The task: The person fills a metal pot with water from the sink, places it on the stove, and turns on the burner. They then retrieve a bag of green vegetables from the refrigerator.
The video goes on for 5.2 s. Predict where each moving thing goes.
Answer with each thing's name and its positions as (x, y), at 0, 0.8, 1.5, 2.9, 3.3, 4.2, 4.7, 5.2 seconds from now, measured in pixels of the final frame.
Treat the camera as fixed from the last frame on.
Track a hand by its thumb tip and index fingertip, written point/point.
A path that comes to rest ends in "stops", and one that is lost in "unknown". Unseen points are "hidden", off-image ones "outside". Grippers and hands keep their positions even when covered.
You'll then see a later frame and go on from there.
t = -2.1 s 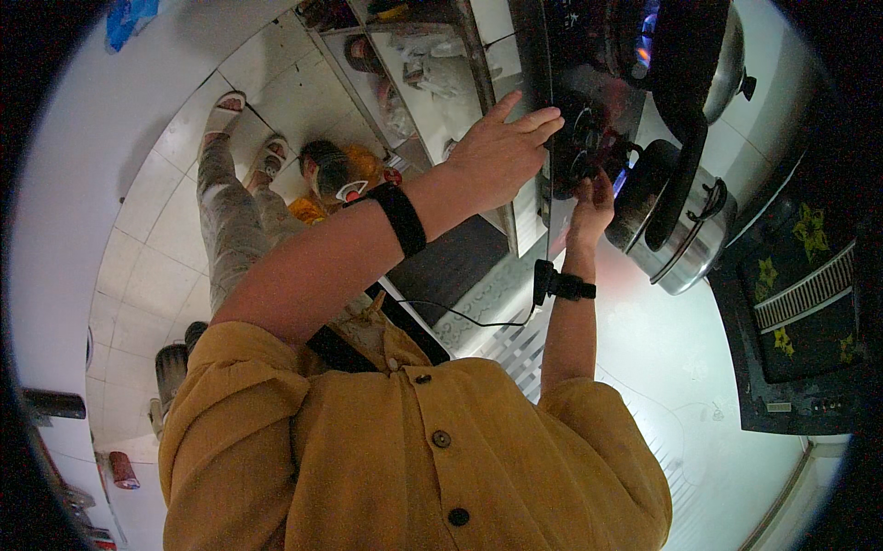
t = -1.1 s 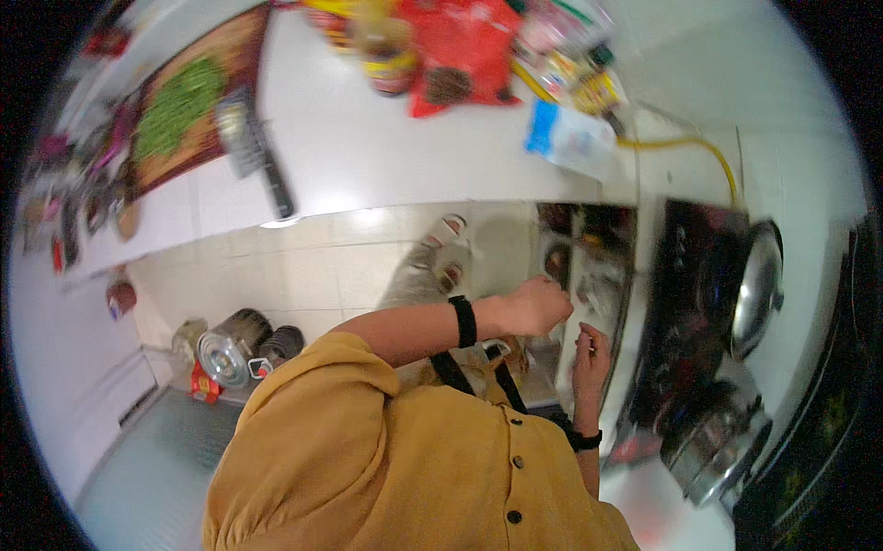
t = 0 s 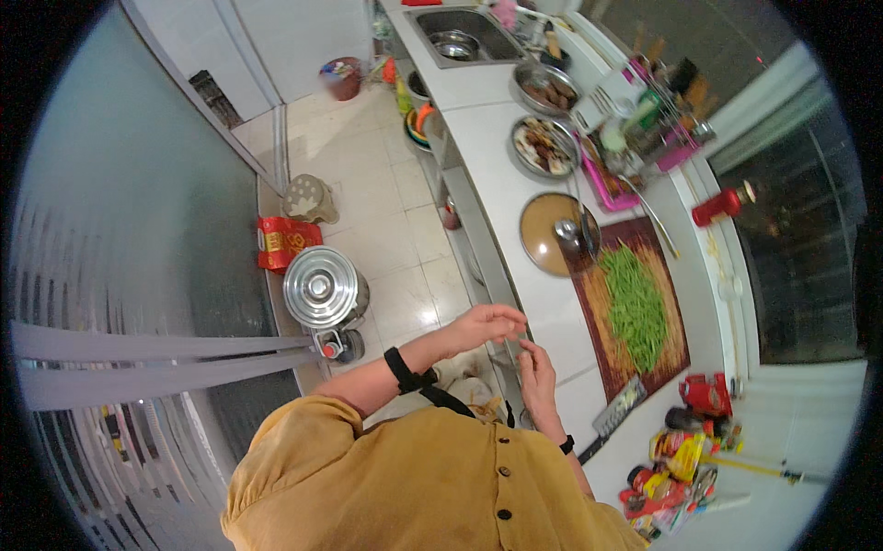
left hand: (513, 326)/(524, 324) (318, 166)/(317, 166) (274, 60)/(273, 65) (168, 189)/(168, 205) (181, 190)/(188, 199) (101, 205)/(102, 211) (80, 246)/(82, 250) (61, 262)/(63, 263)
right hand: (526, 355)/(524, 345) (390, 103)/(383, 117) (293, 24)/(293, 34) (150, 117)/(155, 115) (129, 147)/(133, 144) (92, 188)/(96, 187) (66, 249)/(70, 249) (48, 275)/(50, 277)

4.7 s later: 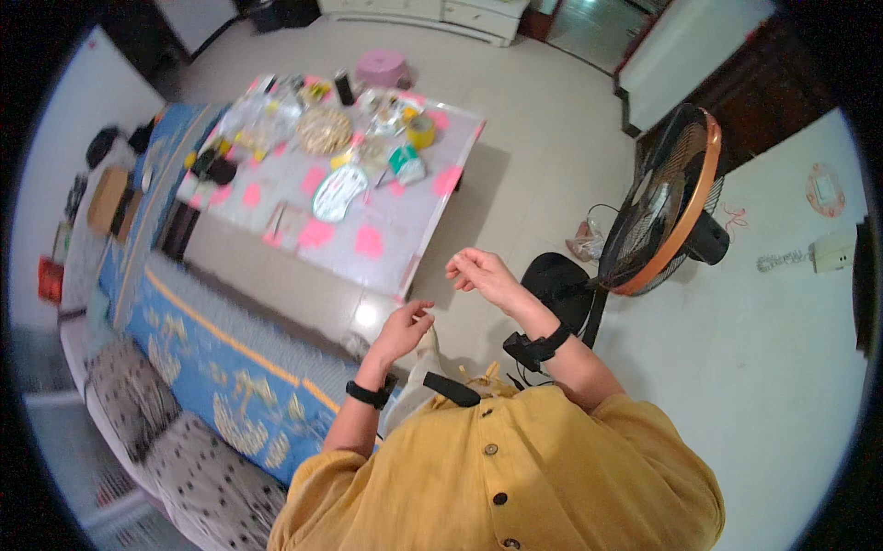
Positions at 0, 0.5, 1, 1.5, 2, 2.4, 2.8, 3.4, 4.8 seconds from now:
left hand: (432, 319)/(432, 307) (487, 169)/(491, 166) (531, 85)/(534, 89) (572, 32)/(575, 36) outside/(588, 1) outside/(610, 1) outside outside outside
right hand: (459, 257)/(452, 270) (523, 64)/(511, 73) (583, 67)/(573, 72) (606, 34)/(598, 38) (626, 16)/(620, 19) (640, 14)/(636, 17) outside outside outside

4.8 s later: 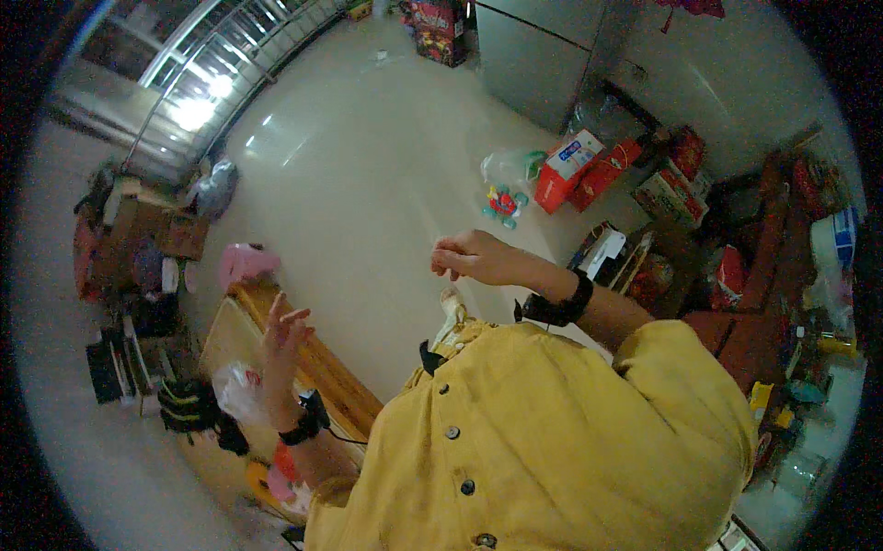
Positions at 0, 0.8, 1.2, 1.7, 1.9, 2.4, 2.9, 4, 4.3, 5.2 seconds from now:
silver upper refrigerator door: (555, 14) (555, 14) outside outside outside outside outside hidden hidden hidden
left hand: (301, 318)/(287, 289) outside outside outside outside outside outside outside outside outside
right hand: (437, 258)/(442, 271) outside outside outside outside outside outside outside unknown

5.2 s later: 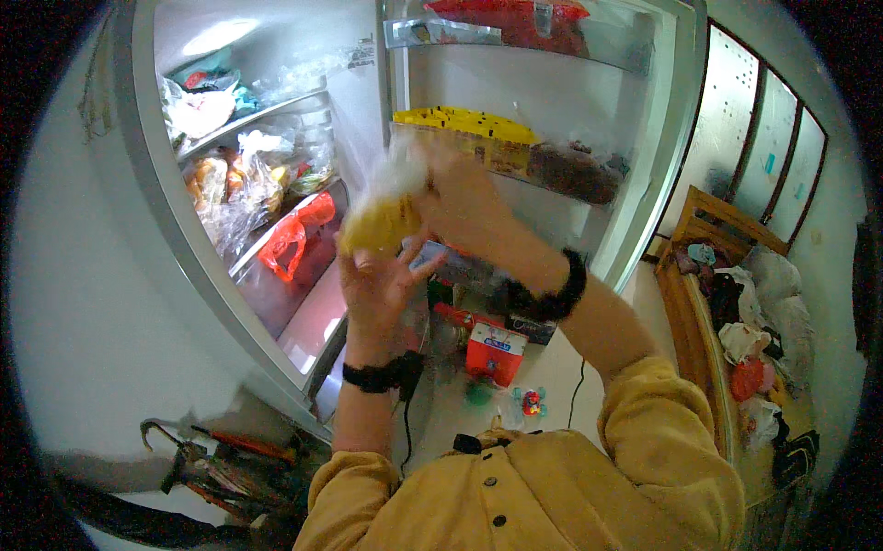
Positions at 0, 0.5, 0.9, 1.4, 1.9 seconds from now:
silver upper refrigerator door: (545, 131) (545, 131) (554, 168) (572, 181) (537, 210)
small clear plastic bag of yellow food: (386, 207) (470, 299) (522, 318) (523, 364) (492, 425)
left hand: (370, 243)/(402, 218) (448, 280)/(470, 269) (492, 299)/(508, 294) (506, 354)/(498, 334) (469, 407)/(474, 382)
right hand: (418, 186)/(413, 169) (622, 250)/(630, 225) (618, 266)/(615, 251) (594, 307)/(606, 275) (555, 351)/(569, 313)

